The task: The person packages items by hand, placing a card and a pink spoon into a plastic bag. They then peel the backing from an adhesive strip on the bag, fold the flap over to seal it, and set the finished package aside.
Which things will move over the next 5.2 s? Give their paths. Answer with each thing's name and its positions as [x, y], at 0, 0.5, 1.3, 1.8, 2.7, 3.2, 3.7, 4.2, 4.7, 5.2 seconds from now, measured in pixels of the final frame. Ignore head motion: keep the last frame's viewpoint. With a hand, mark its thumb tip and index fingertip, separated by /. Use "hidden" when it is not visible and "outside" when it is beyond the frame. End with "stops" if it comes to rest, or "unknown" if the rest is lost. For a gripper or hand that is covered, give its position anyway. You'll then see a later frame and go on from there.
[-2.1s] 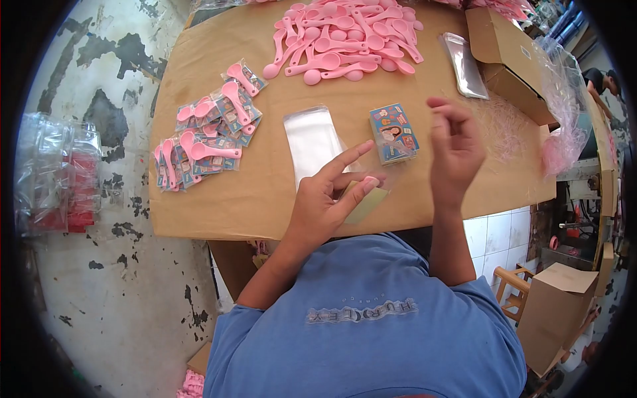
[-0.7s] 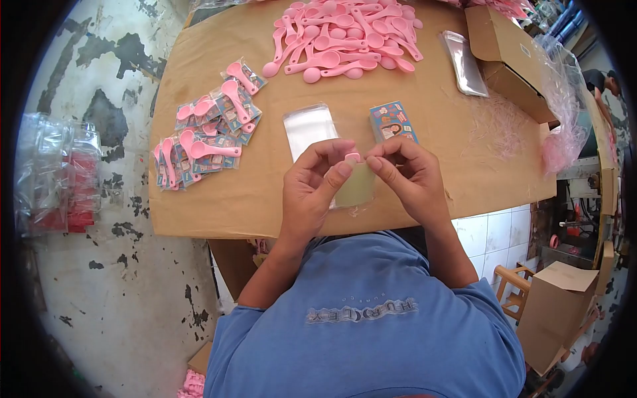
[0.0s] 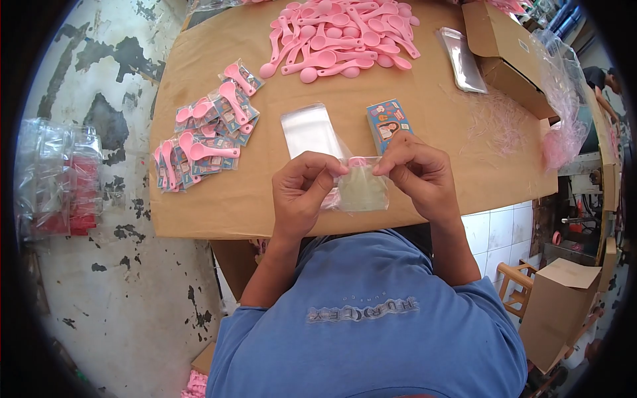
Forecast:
clear packet with card and pink spoon: [361, 184] [362, 189] [248, 121] [232, 120] stops
clear plastic bag: [310, 133] [310, 133] [310, 133] [310, 133] [295, 161] [286, 173] [290, 163] [298, 157] [311, 167] [311, 170]
blue illustrated card: [388, 121] [388, 121] [388, 121] [388, 121] [388, 121] [387, 130] [403, 134] [340, 175] [317, 167] [322, 175]
left hand: [332, 171]/[337, 165] [331, 177]/[329, 168] [231, 148]/[226, 121] [255, 173]/[259, 167] [293, 175]/[306, 178] [294, 170]/[299, 158] [292, 156]/[296, 139] [300, 155]/[301, 135] [314, 164]/[317, 144] [309, 156]/[290, 115]
right hand: [386, 169]/[379, 169] [368, 166]/[368, 150] [353, 180]/[353, 159] [327, 187]/[327, 177] [333, 190]/[329, 181] [389, 132]/[406, 126] [406, 140]/[402, 136] [349, 182]/[347, 179] [343, 176]/[343, 169] [340, 180]/[340, 175]

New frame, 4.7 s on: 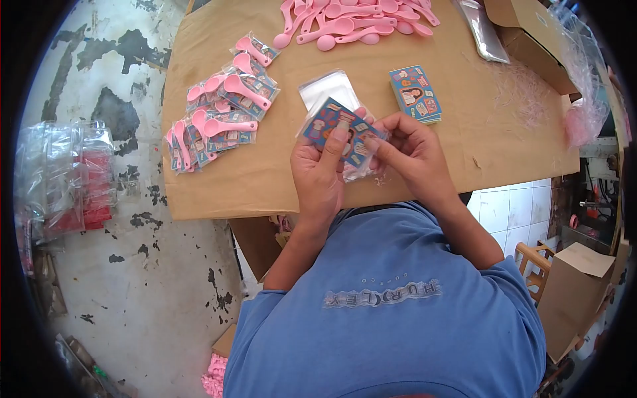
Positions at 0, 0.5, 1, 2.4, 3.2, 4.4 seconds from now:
clear plastic bag: [336, 133] [336, 137] [344, 143] [298, 152] [306, 118] [343, 141]
blue illustrated card: [343, 133] [349, 141] [335, 139] [296, 156] [297, 117] [327, 138]
pink plastic spoon: [327, 31] [327, 31] [327, 31] hidden [331, 122] [326, 122]
left hand: [341, 128]/[342, 108] [335, 119]/[312, 78] [333, 120]/[330, 85] [270, 142]/[286, 120] [259, 107]/[277, 78] [298, 105]/[340, 86]
right hand: [373, 142]/[371, 135] [369, 146]/[369, 141] [352, 147]/[371, 146] [305, 32]/[292, 27] [376, 139]/[381, 128] [378, 129]/[351, 128]

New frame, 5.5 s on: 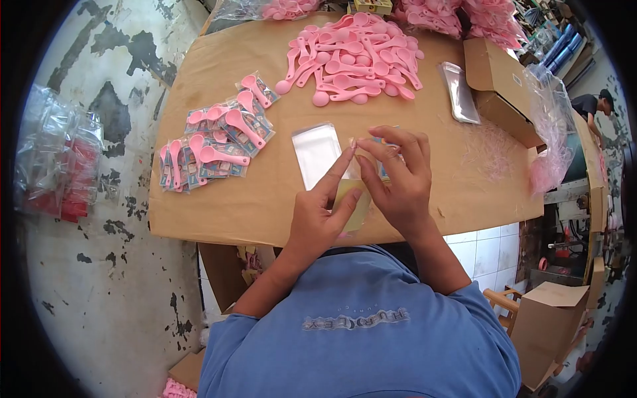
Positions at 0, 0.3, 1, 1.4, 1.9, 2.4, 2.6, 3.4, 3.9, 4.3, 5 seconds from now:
clear plastic bag: [351, 195] [355, 194] [349, 190] [350, 194] [360, 200] [352, 183] [256, 141] [239, 128] stops
blue illustrated card: [350, 203] [355, 202] [348, 194] [350, 195] [360, 200] [352, 183] [253, 142] [241, 130] stops
clear plastic bag: [317, 152] [317, 152] [317, 152] [317, 152] [317, 152] [317, 152] [317, 152] [320, 171] [306, 166] [299, 163] [319, 159]
blue illustrated card: [386, 156] [386, 156] [386, 156] [386, 156] [386, 156] [386, 156] [386, 156] [386, 156] [386, 156] [399, 140] [353, 184]
left hand: [356, 195]/[346, 147] [367, 197]/[360, 148] [346, 182]/[349, 164] [335, 180]/[338, 163] [333, 190]/[334, 185] [337, 194]/[338, 170] [251, 155]/[240, 132] [296, 177]/[308, 188] [313, 176]/[316, 170] [308, 169]/[310, 162] [326, 168]/[326, 156]
right hand: [368, 158]/[367, 141] [375, 156]/[375, 144] [393, 165]/[385, 162] [370, 171]/[364, 164] [385, 185]/[382, 184] [361, 193]/[371, 161] [355, 190]/[358, 168] [347, 180]/[349, 176] [400, 150]/[413, 152] [411, 147]/[411, 151] [364, 189]/[359, 188]

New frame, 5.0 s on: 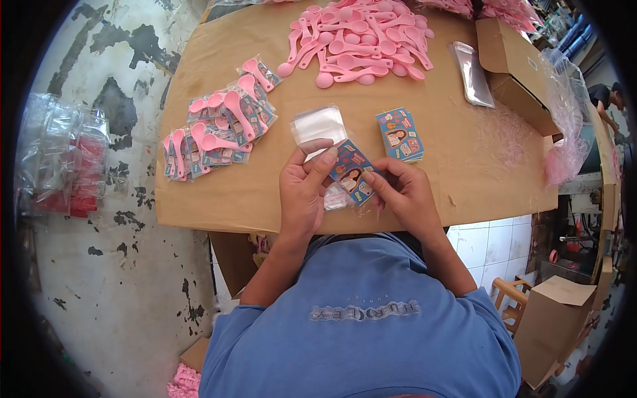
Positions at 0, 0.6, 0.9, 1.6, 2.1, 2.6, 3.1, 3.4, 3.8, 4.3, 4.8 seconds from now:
clear plastic bag: [320, 144] [322, 140] [332, 162] [342, 180] [288, 161] [262, 171] [274, 179] [267, 180] [249, 164] [310, 167] [338, 182]
blue illustrated card: [353, 172] [324, 153] [332, 170] [320, 179] [276, 164] [254, 170] [264, 182] [257, 182] [238, 164] [297, 169] [335, 187]
pink plastic spoon: hidden hidden hidden hidden hidden hidden hidden hidden [375, 145] [332, 184] [358, 200]
left hand: [328, 154]/[328, 141] [339, 168]/[333, 143] [334, 162]/[308, 119] [328, 162]/[309, 111] [273, 146]/[276, 114] [233, 153]/[242, 128] [257, 167]/[269, 143] [249, 170]/[258, 146] [213, 158]/[221, 133] [265, 158]/[283, 128] [325, 169]/[329, 143]
right hand: [368, 176]/[364, 174] [356, 159]/[354, 150] [359, 169]/[352, 157] [348, 183]/[362, 179] [341, 198]/[332, 189] [477, 92]/[485, 81] [347, 85]/[336, 74] [363, 75]/[351, 61] [411, 141]/[414, 135] [379, 201]/[371, 184] [380, 225]/[390, 197]

